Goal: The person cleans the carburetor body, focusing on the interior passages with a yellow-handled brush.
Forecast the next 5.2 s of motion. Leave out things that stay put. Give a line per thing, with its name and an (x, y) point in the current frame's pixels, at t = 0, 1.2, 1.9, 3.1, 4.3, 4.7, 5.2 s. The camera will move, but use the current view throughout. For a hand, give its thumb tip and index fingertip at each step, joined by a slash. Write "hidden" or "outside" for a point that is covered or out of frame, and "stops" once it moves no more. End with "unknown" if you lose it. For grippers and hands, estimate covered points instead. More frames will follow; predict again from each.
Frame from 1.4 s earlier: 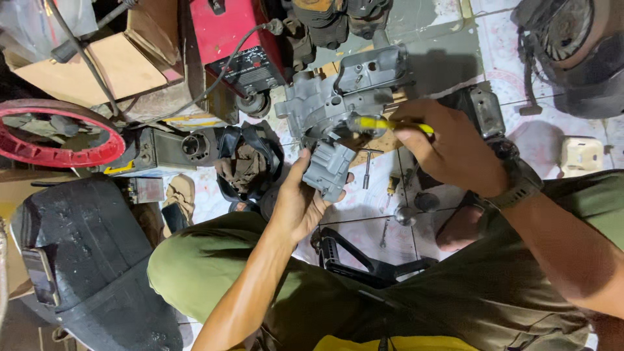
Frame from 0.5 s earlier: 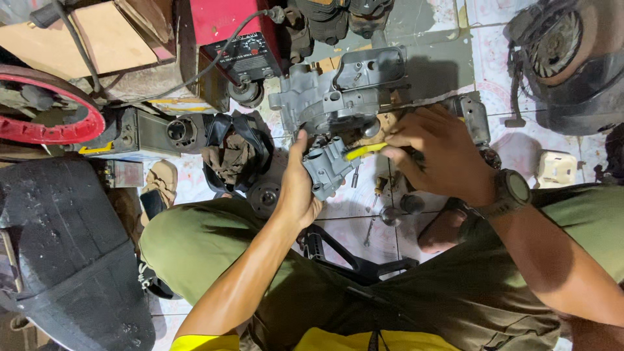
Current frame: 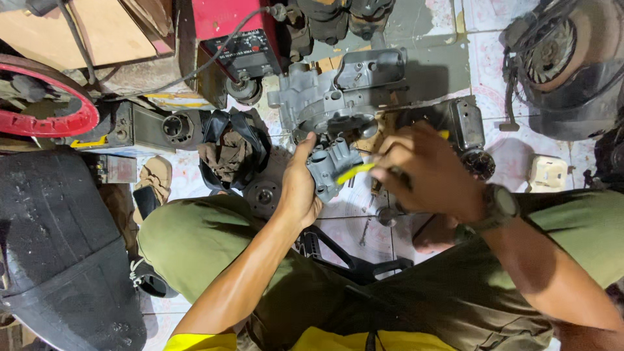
grey metal carburetor body: (331, 167) (330, 166) (324, 167) (314, 230) outside (295, 341) (306, 309)
yellow-handled brush: (366, 168) (345, 173) (341, 175) (332, 248) outside outside (338, 314)
left hand: (314, 131)/(328, 144) (304, 133)/(313, 136) (297, 140)/(309, 149) (289, 211)/(305, 212) outside/(283, 329) (246, 328)/(286, 305) (264, 293)/(293, 284)
right hand: (372, 169)/(379, 163) (359, 176)/(364, 171) (352, 177)/(358, 174) (345, 253)/(348, 251) outside outside (346, 328)/(351, 323)

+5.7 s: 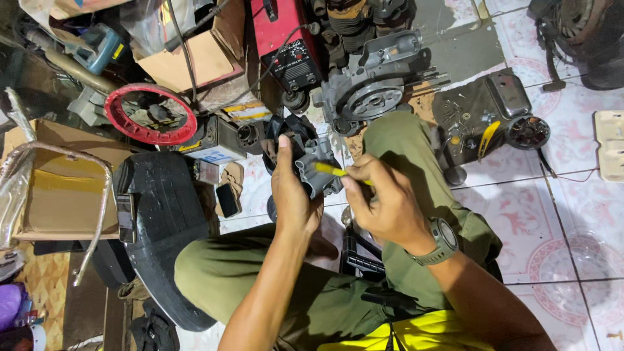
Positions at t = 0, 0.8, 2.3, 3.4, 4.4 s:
grey metal carburetor body: (317, 166) (334, 189) (341, 198) (337, 202) (326, 172)
yellow-handled brush: (338, 173) (361, 198) (355, 209) (341, 214) (331, 172)
left hand: (284, 136)/(307, 143) (305, 163)/(323, 169) (313, 174)/(332, 188) (318, 173)/(336, 189) (302, 146)/(322, 153)
right hand: (347, 179)/(353, 179) (368, 201)/(371, 198) (364, 211)/(367, 210) (354, 216)/(364, 223) (345, 173)/(357, 177)

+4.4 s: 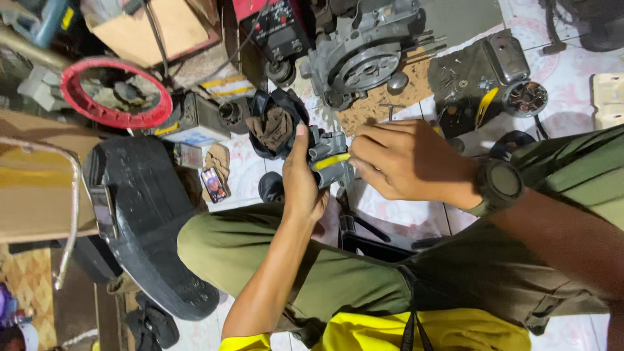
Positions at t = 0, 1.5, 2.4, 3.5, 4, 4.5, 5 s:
grey metal carburetor body: (330, 156) (347, 139) (341, 140) (323, 132) (324, 134) (317, 126) (323, 126)
yellow-handled brush: (340, 158) (364, 131) (360, 127) (347, 132) (346, 138) (348, 136) (340, 146)
left hand: (302, 128)/(324, 135) (324, 116)/(341, 130) (319, 114)/(335, 129) (294, 113)/(315, 115) (292, 118)/(314, 116) (282, 104)/(306, 112) (286, 104)/(312, 112)
right hand: (356, 158)/(370, 162) (377, 129)/(387, 138) (370, 127)/(382, 135) (356, 133)/(367, 141) (357, 142)/(365, 148) (358, 138)/(368, 144) (351, 145)/(360, 153)

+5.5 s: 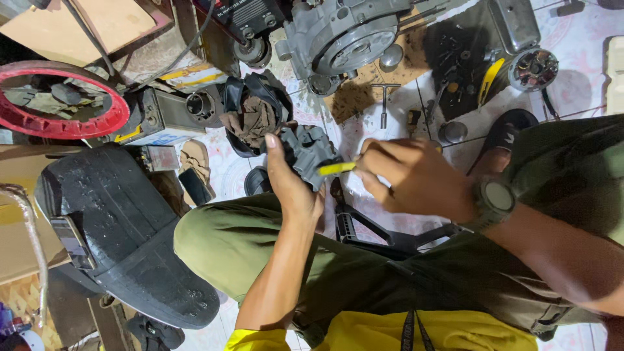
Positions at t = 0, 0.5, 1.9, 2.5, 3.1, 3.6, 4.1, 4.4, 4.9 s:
grey metal carburetor body: (311, 153) (303, 152) (306, 150) (296, 151) (303, 153) (308, 154) (304, 156) (304, 157) (316, 156)
left hand: (267, 131)/(293, 129) (265, 133)/(286, 126) (259, 130)/(287, 132) (252, 133)/(283, 139) (256, 131)/(288, 144) (258, 133)/(287, 137) (254, 132)/(287, 143) (258, 134)/(287, 144) (278, 140)/(297, 135)
right hand: (359, 167)/(372, 176) (361, 162)/(374, 171) (352, 167)/(362, 169) (349, 171)/(360, 173) (349, 167)/(358, 166) (348, 163)/(359, 166) (348, 168)/(359, 171) (349, 167)/(358, 169) (350, 164)/(361, 164)

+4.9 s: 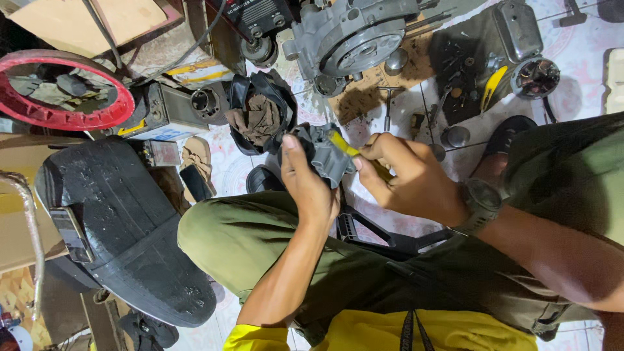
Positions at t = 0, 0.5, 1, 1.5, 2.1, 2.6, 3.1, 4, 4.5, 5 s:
grey metal carburetor body: (325, 153) (321, 154) (313, 152) (299, 151) (297, 153) (311, 154) (306, 154) (303, 152) (310, 153) (319, 149)
yellow-handled brush: (353, 152) (351, 156) (348, 160) (346, 166) (343, 165) (341, 169) (344, 166) (348, 161) (343, 165) (341, 168)
left hand: (288, 135)/(306, 132) (285, 137)/(304, 129) (277, 136)/(296, 133) (261, 128)/(293, 135) (262, 131)/(292, 135) (267, 130)/(293, 132) (265, 129)/(294, 129) (264, 121)/(297, 127) (267, 116)/(303, 132) (279, 127)/(315, 125)
right hand: (359, 161)/(370, 161) (356, 165)/(367, 165) (353, 167)/(363, 166) (352, 173)/(361, 170) (352, 170)/(359, 167) (353, 170)/(361, 175) (358, 164)/(366, 170) (356, 166)/(367, 167) stops

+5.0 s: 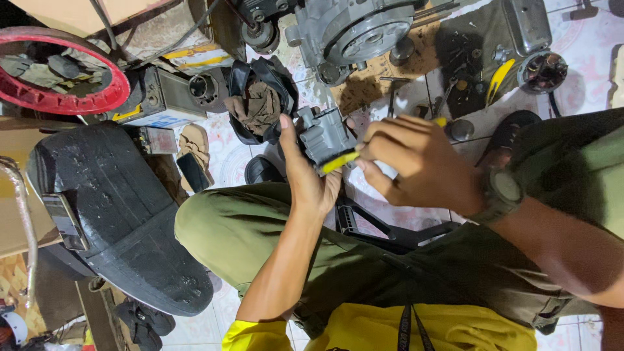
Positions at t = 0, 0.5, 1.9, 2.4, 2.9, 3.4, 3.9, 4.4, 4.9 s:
grey metal carburetor body: (325, 138) (336, 135) (351, 146) (351, 149) stops
yellow-handled brush: (349, 158) (367, 138) (375, 132) (366, 143) (364, 144) (377, 127) (376, 128) (364, 147) (372, 135)
left hand: (284, 114)/(322, 114) (306, 117)/(329, 114) (332, 121)/(349, 124) (334, 120)/(344, 131) (337, 121)/(347, 132) stops
right hand: (360, 159)/(374, 162) (377, 142)/(390, 145) (386, 134)/(399, 134) (380, 142)/(397, 141) (377, 143)/(393, 140) (391, 127)/(406, 129) (388, 128)/(406, 129) (376, 142)/(393, 141) (384, 134)/(398, 135)

